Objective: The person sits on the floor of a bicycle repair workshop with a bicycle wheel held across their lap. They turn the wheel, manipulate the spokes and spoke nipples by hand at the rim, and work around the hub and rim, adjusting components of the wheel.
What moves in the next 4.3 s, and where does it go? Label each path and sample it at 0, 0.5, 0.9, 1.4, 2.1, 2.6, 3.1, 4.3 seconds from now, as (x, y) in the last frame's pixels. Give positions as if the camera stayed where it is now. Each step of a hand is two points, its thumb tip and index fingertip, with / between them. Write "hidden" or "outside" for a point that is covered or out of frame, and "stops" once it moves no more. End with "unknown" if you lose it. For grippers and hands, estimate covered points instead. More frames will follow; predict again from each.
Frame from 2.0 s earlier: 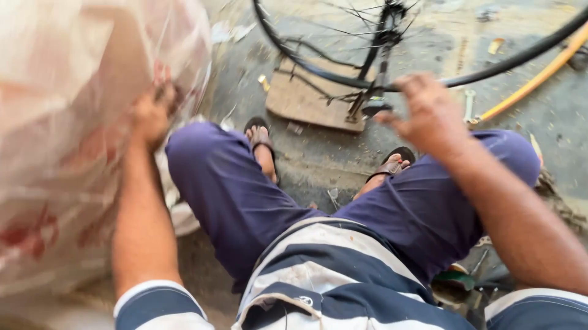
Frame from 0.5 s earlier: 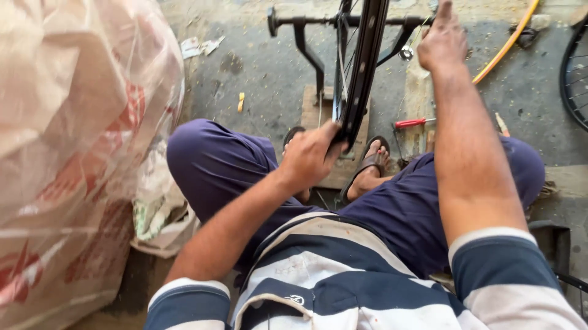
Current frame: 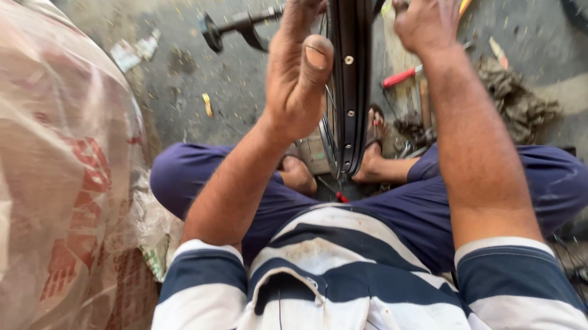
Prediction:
black spoked bicycle wheel: (347, 78) (380, 103) (388, 102) (388, 105) (389, 106) (385, 107) (290, 120) (410, 80)
small round metal spoke wrench: hidden hidden (360, 127) (361, 120) (361, 123) (386, 112) (410, 102) (372, 115)
left hand: (317, 61)/outside (291, 147)/(308, 149) (328, 171)/(326, 152) (336, 173)/(332, 157) (337, 174)/(334, 156) (335, 170)/(334, 154) (306, 143)/(302, 125) (335, 101)/(334, 92)

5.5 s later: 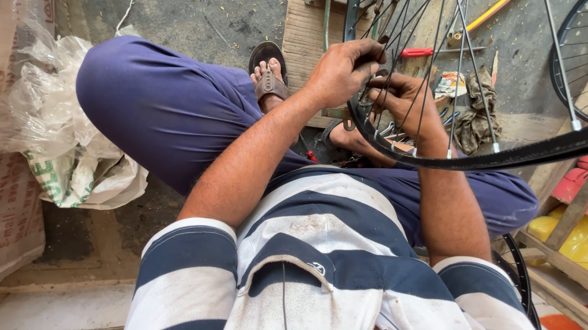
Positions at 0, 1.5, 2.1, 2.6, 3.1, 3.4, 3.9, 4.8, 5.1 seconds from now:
black spoked bicycle wheel: (455, 69) (491, 21) (459, 51) (375, 42) outside outside outside (464, 51) (461, 58)
small round metal spoke wrench: (375, 87) (392, 128) (376, 118) (388, 66) (390, 63) (392, 62) (394, 59) (392, 84) (390, 87)
left hand: (376, 66)/(382, 56) (381, 128)/(400, 112) (380, 122)/(385, 110) (343, 120)/(344, 116) (313, 125)/(315, 108) (315, 127)/(319, 109) (344, 90)/(348, 69) (372, 59)/(374, 50) (373, 61)/(375, 51)
right hand: (369, 91)/(367, 82) (409, 149)/(417, 142) (385, 149)/(393, 139) (376, 65)/(386, 51) (313, 62)/(309, 45) (324, 44)/(315, 24) (384, 43)/(392, 31) (385, 77)/(381, 63) (382, 82)/(379, 67)

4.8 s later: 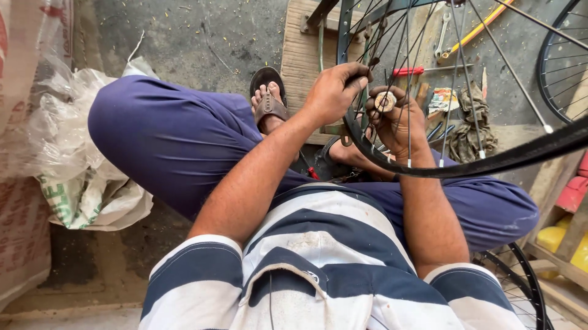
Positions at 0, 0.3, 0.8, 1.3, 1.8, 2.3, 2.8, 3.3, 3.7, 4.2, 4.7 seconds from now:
black spoked bicycle wheel: (450, 69) (448, 75) (446, 82) (448, 84) (433, 30) outside outside (441, 70) (433, 74) (445, 64) (448, 60)
small round metal spoke wrench: (385, 101) (384, 104) (371, 112) (363, 117) (354, 120) (346, 123) (337, 125) (378, 136) (374, 128) (371, 114) (372, 125)
left hand: (365, 79)/(366, 71) (366, 81)/(368, 72) (368, 82)/(369, 73) (365, 82)/(368, 75) (351, 118)/(344, 99) (328, 123)/(337, 110) (341, 127)/(341, 115) (374, 133)/(384, 124) (386, 133)/(374, 114) (383, 116)/(362, 100) (375, 135)/(377, 120)
right hand: (378, 95)/(373, 82) (375, 99)/(372, 86) (368, 109)/(367, 98) (364, 116)/(362, 111) (350, 135)/(352, 125) (341, 152)/(351, 152) (353, 159)/(362, 151) (382, 157)/(388, 152) (369, 146)/(376, 143) (363, 140)/(371, 141) (373, 150)/(383, 148)

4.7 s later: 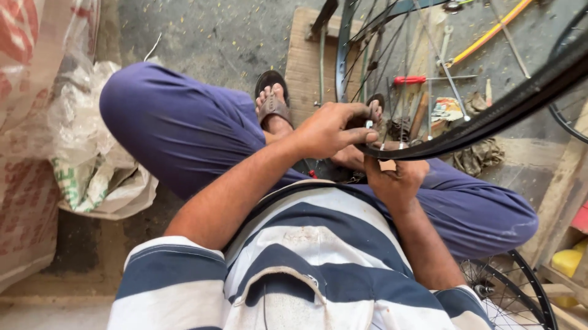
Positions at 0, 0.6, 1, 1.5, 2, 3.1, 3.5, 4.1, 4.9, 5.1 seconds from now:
black spoked bicycle wheel: (441, 60) (435, 74) (438, 67) (433, 69) (433, 76) (432, 93) (435, 95) (437, 69) (431, 78) (432, 79)
left hand: (371, 134)/(374, 120) (364, 130)/(363, 112) (374, 137)/(381, 118) (362, 120)/(354, 96) (422, 98)/(391, 59) (376, 85)/(369, 81) (371, 125)/(359, 107) (376, 141)/(385, 135) (363, 131)/(358, 113) (366, 127)/(360, 113)
right hand: (368, 147)/(377, 145) (382, 152)/(391, 148) (397, 153)/(407, 147) (368, 119)/(363, 111) (385, 97)/(387, 82) (365, 125)/(363, 114) (359, 144)/(377, 135) (374, 154)/(383, 151) (382, 155)/(391, 150) (378, 158)/(388, 151)

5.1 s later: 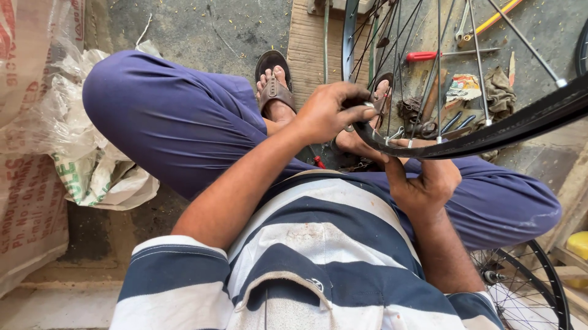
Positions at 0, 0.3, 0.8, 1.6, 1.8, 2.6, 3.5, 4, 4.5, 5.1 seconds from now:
black spoked bicycle wheel: (450, 60) (451, 48) (459, 34) (457, 58) (458, 60) outside outside outside outside (433, 75)
small round metal spoke wrench: (369, 107) (374, 105) (381, 115) (367, 97) (369, 102) (378, 126) (343, 102) hidden hidden (368, 107)
left hand: (374, 113)/(368, 98) (387, 101)/(369, 92) (384, 131)/(386, 108) (369, 80)/(367, 69) (369, 99)/(376, 83) (363, 124)/(382, 116) (345, 115)/(354, 97) (394, 101)/(385, 76) (335, 143)/(347, 118) (341, 143)/(346, 125)
right hand: (387, 149)/(398, 142) (371, 137)/(378, 131) (395, 132)/(396, 115) (359, 109)/(365, 90) (359, 128)/(369, 105) (384, 151)/(388, 142) (367, 121)/(364, 112) (337, 103)/(346, 88) (397, 87)/(401, 77) (370, 98)/(365, 96)

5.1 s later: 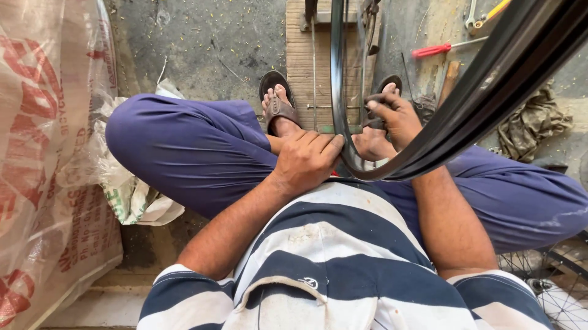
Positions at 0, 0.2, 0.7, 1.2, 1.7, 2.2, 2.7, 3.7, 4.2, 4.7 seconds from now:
black spoked bicycle wheel: (423, 78) (422, 81) (420, 83) (424, 83) (431, 75) (429, 60) (434, 60) (448, 63) stops
small round metal spoke wrench: (372, 112) (371, 115) (373, 113) (374, 113) (384, 108) (383, 102) (370, 99) (363, 106) (359, 107) (378, 104)
left hand: (338, 154)/(340, 137) (338, 154)/(340, 137) (341, 155)/(341, 137) (337, 153)/(342, 135) (349, 160)/(349, 145) (350, 158)/(352, 144) (348, 68)/(347, 59) (365, 90)/(371, 81) (365, 88)/(370, 81) (369, 86)/(370, 80)
right hand: (373, 104)/(368, 101) (366, 110)/(361, 107) (365, 105)/(362, 105) (365, 102)/(363, 106) (383, 98)/(381, 89) (381, 98)/(380, 90) (368, 101)/(368, 85) (361, 105)/(365, 98) (361, 116)/(368, 97) (383, 106)/(385, 88)

